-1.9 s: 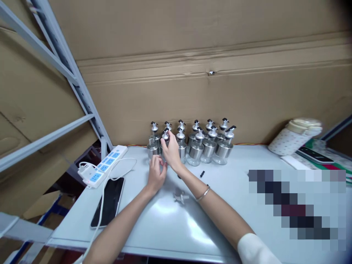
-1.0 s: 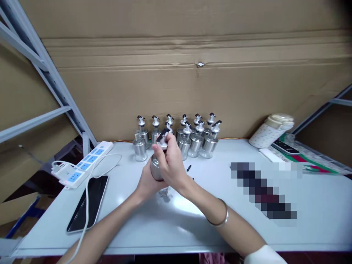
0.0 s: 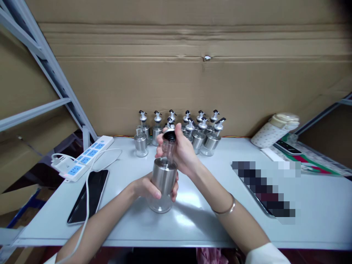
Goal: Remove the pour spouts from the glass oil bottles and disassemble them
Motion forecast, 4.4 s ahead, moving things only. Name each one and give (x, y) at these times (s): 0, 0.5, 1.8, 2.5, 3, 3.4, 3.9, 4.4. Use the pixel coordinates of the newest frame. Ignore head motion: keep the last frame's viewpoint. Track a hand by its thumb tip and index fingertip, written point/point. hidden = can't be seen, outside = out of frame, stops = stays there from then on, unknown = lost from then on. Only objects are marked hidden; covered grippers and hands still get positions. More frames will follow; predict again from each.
glass oil bottle with steel sleeve: (163, 183) (159, 156) (156, 143) stops
silver pour spout: (170, 132) (170, 135) (177, 146) (180, 156) (171, 167) (173, 172) (178, 177) (177, 178)
black spout lever: hidden hidden (174, 143) (184, 153) (175, 161) (179, 167) (181, 167) (183, 171)
black round stopper: (169, 137) (171, 141) hidden hidden hidden hidden (176, 181) (174, 182)
left hand: (159, 200)/(176, 182) (166, 163)/(159, 150) (161, 163)/(152, 144) (163, 163)/(161, 148) (172, 172)/(173, 163) (172, 177)/(175, 170) (182, 187)/(179, 174) (181, 186)/(178, 177)
right hand: (176, 120)/(165, 132) (160, 144)/(169, 137) (172, 150)/(175, 147) (178, 162)/(180, 157) (174, 170)/(176, 166) (174, 175)/(176, 164) (178, 171)/(179, 168) (176, 178)/(180, 170)

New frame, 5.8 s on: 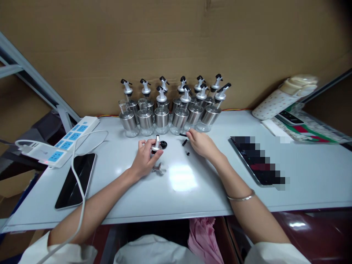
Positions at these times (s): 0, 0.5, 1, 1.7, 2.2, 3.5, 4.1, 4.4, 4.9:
silver pour spout: (156, 146) (157, 146) (157, 146) (157, 146) (157, 146) (159, 155) (160, 148) (153, 143) (155, 143)
small black spout cap: hidden hidden hidden hidden hidden hidden (174, 142) (181, 142) (191, 152)
left hand: (162, 149)/(159, 145) (161, 150)/(159, 145) (161, 151)/(160, 146) (161, 150)/(160, 145) (161, 151)/(160, 145) (161, 160)/(161, 156) (164, 155)/(157, 147) (157, 148)/(151, 142) (159, 150)/(153, 142)
right hand: (188, 134)/(188, 138) (191, 135)/(185, 135) (189, 138)/(181, 138) (185, 143)/(181, 142) (185, 142)/(181, 143) (166, 149)/(161, 150) (174, 138)/(176, 148) (181, 143)/(182, 141) (194, 157)/(192, 154)

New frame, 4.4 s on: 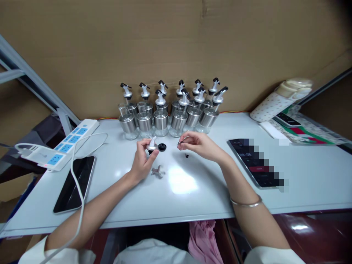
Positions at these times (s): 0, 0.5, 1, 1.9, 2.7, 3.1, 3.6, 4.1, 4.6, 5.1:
silver pour spout: (152, 145) (154, 146) (157, 147) (162, 146) (165, 148) (164, 147) hidden hidden hidden (162, 153)
small black spout cap: (179, 144) (190, 155) (187, 156) hidden hidden hidden hidden hidden (187, 157) hidden
black round stopper: (151, 151) (152, 152) (155, 153) (163, 152) (169, 147) (170, 147) (164, 151) (159, 155) (153, 158) (166, 150)
left hand: (156, 151)/(150, 144) (158, 153)/(152, 144) (161, 153)/(155, 145) (168, 160)/(160, 148) (160, 151)/(161, 147) (156, 146)/(157, 151) (143, 137)/(142, 147) (145, 145)/(140, 150) (149, 143)/(152, 144) (165, 158)/(162, 147)
right hand: (180, 145)/(181, 143) (193, 159)/(191, 156) (188, 160)/(185, 158) (166, 152)/(165, 144) (168, 148)/(169, 144) (171, 151)/(172, 149) (168, 151)/(163, 151) (156, 155)/(155, 156) (154, 163)/(152, 159) (165, 145)/(171, 155)

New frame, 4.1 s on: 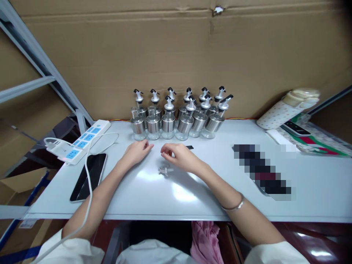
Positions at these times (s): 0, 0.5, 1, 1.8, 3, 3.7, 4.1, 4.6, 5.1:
silver pour spout: hidden hidden (170, 153) (168, 145) (165, 146) (171, 159) (172, 164) (171, 171) hidden
black round stopper: (167, 155) (161, 158) (174, 150) (173, 146) (172, 146) (176, 145) (176, 147) (173, 147) (173, 147)
left hand: (154, 146)/(148, 150) (158, 143)/(161, 145) (173, 157)/(170, 147) (165, 143)/(160, 154) (163, 138)/(156, 155) (168, 158)/(169, 158) (170, 164)/(172, 163) (177, 189)/(178, 165) (175, 175)/(172, 167)
right hand: (164, 155)/(162, 156) (162, 162)/(160, 158) (174, 146)/(178, 156) (173, 141)/(174, 153) (172, 148)/(169, 145) (181, 145)/(173, 142) (181, 149)/(172, 138) (177, 147)/(171, 134) (180, 143)/(176, 127)

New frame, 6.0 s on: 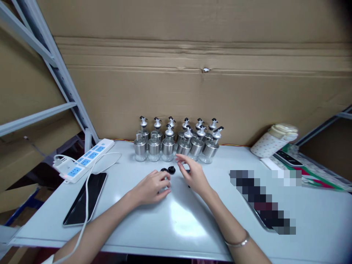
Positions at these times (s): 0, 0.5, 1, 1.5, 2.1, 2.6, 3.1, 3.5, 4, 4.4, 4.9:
glass oil bottle with steel sleeve: (168, 148) (167, 148) (174, 145) (162, 171) (163, 161) (165, 149) (167, 148) stops
silver pour spout: (169, 131) (169, 131) (183, 121) (165, 142) (181, 126) (181, 130) (177, 134) (177, 132) (171, 172) (172, 177) (172, 172)
black spout lever: (169, 126) (169, 126) (185, 114) (165, 133) (186, 115) (182, 121) (178, 128) (178, 127) (169, 165) (171, 170) (172, 164)
left hand: (168, 190)/(168, 190) (171, 193)/(169, 196) (163, 178)/(168, 172) (173, 188)/(166, 168) (169, 177)/(162, 161) (157, 166)/(151, 153) (155, 166)/(152, 161) (157, 167)/(154, 162) (168, 181)/(167, 171) (166, 181)/(169, 177) (176, 180)/(174, 173)
right hand: (180, 163)/(176, 155) (166, 134)/(170, 129) (179, 123)/(178, 120) (161, 147)/(159, 142) (171, 134)/(174, 126) (168, 141)/(176, 127) (168, 143)/(174, 131) (167, 140)/(175, 129) (167, 178)/(169, 173) (174, 182)/(168, 177) (174, 174)/(169, 170)

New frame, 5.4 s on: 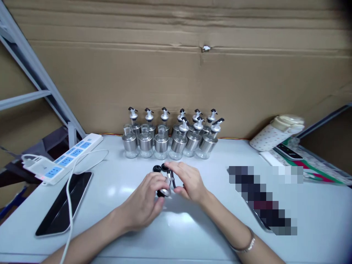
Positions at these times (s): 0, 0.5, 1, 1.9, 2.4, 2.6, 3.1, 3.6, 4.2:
silver pour spout: (166, 187) (167, 188) (168, 191) (161, 178) (162, 180) (164, 181) (163, 179) (169, 186) (166, 182)
black spout lever: (173, 178) (173, 180) (175, 183) (180, 165) stops
left hand: (164, 196)/(172, 188) (169, 197)/(167, 184) (167, 195)/(170, 189) (162, 185)/(162, 177) (163, 185)/(162, 178) (163, 186)/(163, 179) (162, 183)/(165, 174) (169, 192)/(171, 183) (164, 184)/(167, 179)
right hand: (176, 192)/(163, 165) (173, 198)/(165, 168) (177, 189)/(171, 178) (187, 160)/(184, 162) (185, 163)/(181, 166) (186, 163)/(183, 164) (182, 170)/(181, 167) (172, 173)/(171, 178) (177, 167)/(188, 177)

